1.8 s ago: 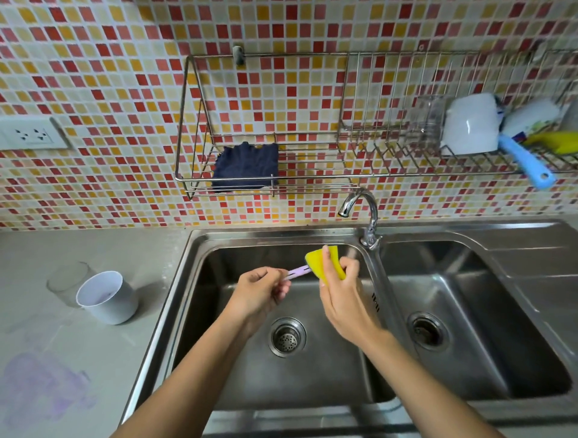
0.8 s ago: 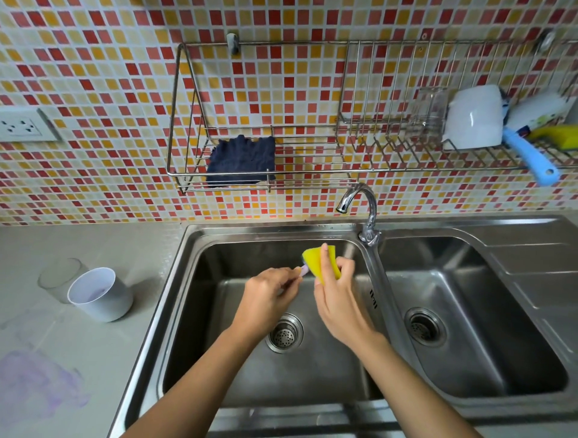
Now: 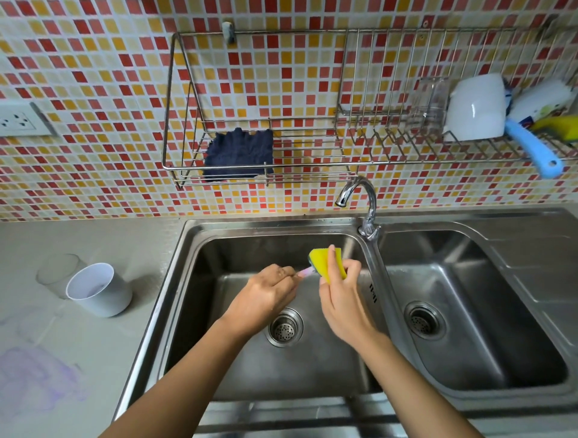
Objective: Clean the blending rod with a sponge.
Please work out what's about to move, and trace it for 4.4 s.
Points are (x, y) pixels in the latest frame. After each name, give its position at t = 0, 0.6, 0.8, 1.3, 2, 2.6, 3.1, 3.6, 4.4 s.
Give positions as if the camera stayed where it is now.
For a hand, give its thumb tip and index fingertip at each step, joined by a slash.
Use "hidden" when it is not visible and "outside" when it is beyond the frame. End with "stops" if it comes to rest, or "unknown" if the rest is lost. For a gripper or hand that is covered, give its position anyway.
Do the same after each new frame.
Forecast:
small white blending rod: (304, 273) (297, 274) (295, 272) (292, 269) (304, 271) (310, 270) (312, 264) (327, 251) (336, 232)
yellow sponge: (326, 262) (318, 267) (318, 267) (316, 266) (335, 261) (357, 249) (356, 244) (361, 242) (355, 229)
left hand: (296, 283)/(303, 269) (292, 277)/(294, 272) (290, 272)/(290, 268) (285, 270)/(287, 267) (288, 270)/(292, 278) (303, 269)/(299, 261) (303, 261)/(302, 257) (320, 235)/(326, 234) (332, 234)/(337, 231)
right hand: (323, 277)/(334, 243) (318, 283)/(326, 249) (318, 286)/(327, 252) (317, 283)/(330, 250) (321, 282)/(338, 247) (351, 261)/(369, 237) (351, 256)/(366, 224) (354, 251)/(368, 223) (349, 240)/(361, 214)

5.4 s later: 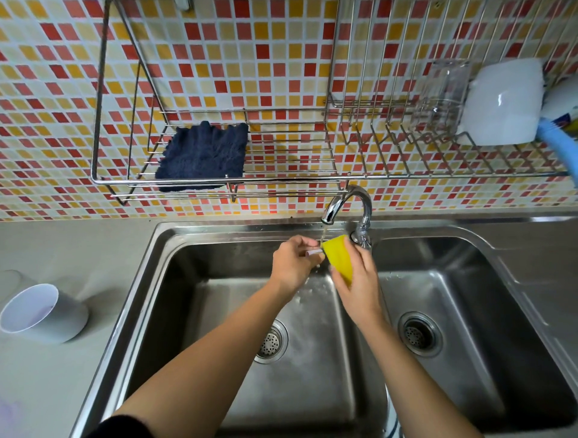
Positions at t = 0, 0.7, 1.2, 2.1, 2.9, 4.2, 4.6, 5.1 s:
small white blending rod: (313, 251) (319, 245) (317, 253) (318, 250) (316, 252) (322, 246) (321, 250) (275, 261)
yellow sponge: (339, 256) (346, 266) (339, 254) (341, 249) (335, 254) (343, 252) (341, 252) (317, 246)
left hand: (322, 256)/(318, 247) (326, 246)/(323, 246) (310, 244)/(318, 261) (310, 245)/(315, 262) (321, 247)/(313, 254) (316, 242)/(318, 248) (317, 238)/(318, 244) (267, 250)/(267, 258)
right hand: (334, 266)/(350, 237) (336, 273)/(358, 249) (335, 266)/(353, 236) (329, 256)/(345, 229) (334, 260)/(353, 232) (331, 262)/(353, 232) (327, 259)/(353, 231) (314, 230)/(323, 222)

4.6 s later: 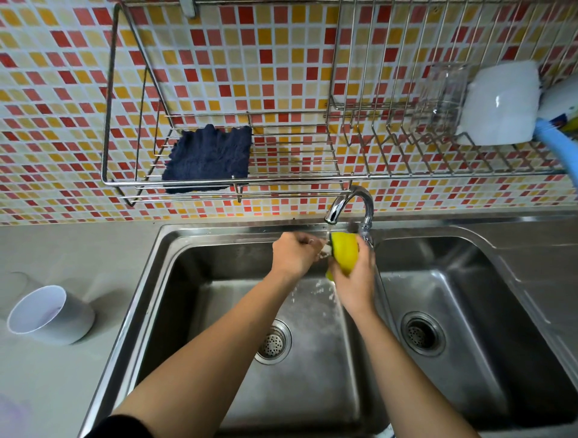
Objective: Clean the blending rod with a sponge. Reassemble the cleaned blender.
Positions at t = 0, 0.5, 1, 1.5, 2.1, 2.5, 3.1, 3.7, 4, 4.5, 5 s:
small white blending rod: (324, 249) (279, 261) (288, 276) (280, 273) (284, 292) (263, 283) (241, 282) (214, 272) (201, 268) (194, 301) (30, 279)
yellow sponge: (344, 252) (320, 246) (348, 265) (363, 249) (321, 294) (308, 291) (306, 301) (269, 136) (279, 156) stops
left hand: (320, 238)/(321, 244) (272, 250)/(271, 258) (282, 265)/(281, 267) (286, 269)/(286, 275) (277, 310)/(269, 297) (266, 301)/(258, 285) (251, 294)/(242, 297) (226, 284)/(220, 282) (215, 280)/(208, 273) (195, 295)/(188, 290) (41, 277)/(35, 272)
right hand: (330, 258)/(356, 231) (317, 230)/(325, 223) (341, 254)/(348, 262) (358, 253)/(368, 234) (320, 301)/(323, 294) (307, 288)/(309, 297) (307, 287)/(311, 262) (251, 127)/(268, 115) (259, 140)/(276, 135) (246, 303)/(246, 305) (104, 339)/(128, 306)

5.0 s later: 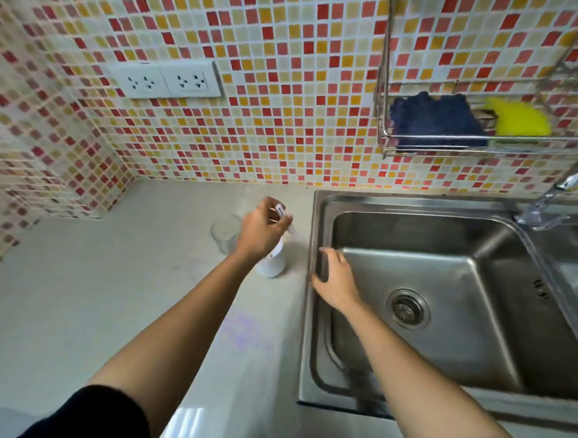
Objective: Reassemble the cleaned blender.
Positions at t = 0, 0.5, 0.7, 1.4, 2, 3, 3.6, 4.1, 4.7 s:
small white blending rod: (282, 215) (260, 252) (259, 252) (265, 248) (304, 219) hidden hidden hidden hidden
white blender body: (271, 261) (265, 251) (264, 253) (264, 250) (300, 224) (248, 227) (249, 232) (253, 241) (254, 241)
clear blender cup: (227, 234) (227, 234) (227, 234) (234, 233) (240, 231) (254, 259) (255, 262) (254, 265) (261, 268)
left hand: (291, 214)/(284, 210) (260, 228)/(260, 224) (262, 231)/(264, 228) (260, 231)/(267, 218) (246, 242)/(241, 211) (263, 260)/(249, 235) (263, 264)/(253, 234) (258, 272)/(253, 239) (235, 192)/(237, 165)
right hand: (308, 275)/(320, 252) (247, 268)/(277, 238) (249, 266)/(275, 235) (252, 270)/(275, 234) (282, 247)/(310, 219) (241, 239)/(251, 191) (246, 239)/(261, 208) (247, 251)/(264, 220) (285, 192)/(291, 177)

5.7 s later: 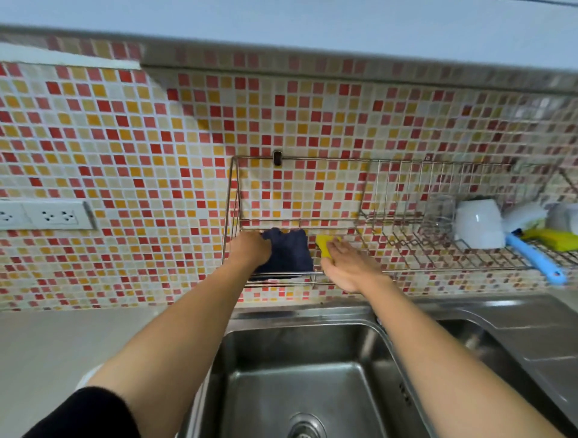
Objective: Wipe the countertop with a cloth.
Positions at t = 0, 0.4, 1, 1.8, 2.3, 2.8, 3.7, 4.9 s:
dark blue cloth: (284, 253) (289, 250) (240, 217) outside outside outside (21, 426) outside
left hand: (264, 238)/(257, 240) (284, 232)/(277, 234) (222, 182)/(214, 178) outside outside outside (36, 417)/(55, 390) outside/(0, 412)
right hand: (322, 255)/(327, 238) (323, 255)/(327, 238) (260, 269)/(265, 239) outside outside outside stops

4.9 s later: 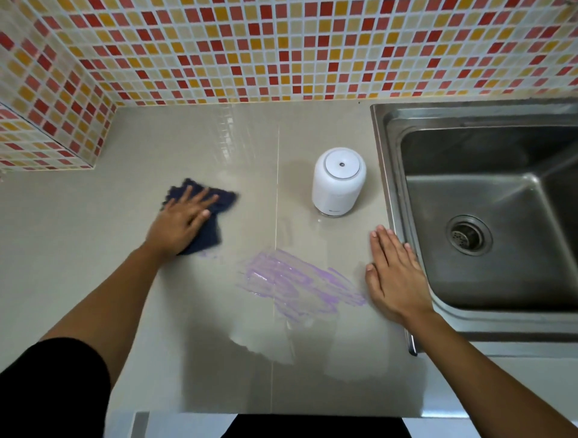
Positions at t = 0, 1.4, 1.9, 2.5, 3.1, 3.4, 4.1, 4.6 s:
white blender body: (339, 181) (400, 129) (411, 145) (405, 151) (313, 150) (308, 153) stops
clear blender cup: (332, 212) hidden hidden hidden hidden (307, 185) stops
dark blue cloth: (196, 217) (285, 160) (254, 162) (255, 173) (205, 197) (167, 255) (136, 314) (196, 339)
left hand: (211, 210)/(215, 193) (303, 151)/(304, 136) (277, 155)/(278, 143) (276, 165)/(277, 154) (214, 194)/(217, 180) (180, 256)/(180, 233) (151, 297)/(139, 273) (212, 320)/(200, 302)
right hand: (371, 263)/(375, 233) (368, 161)/(412, 117) (377, 176)/(422, 135) (372, 181)/(413, 141) (292, 179)/(322, 144) (293, 193)/(327, 145) (361, 230)/(367, 204) (362, 230)/(368, 204)

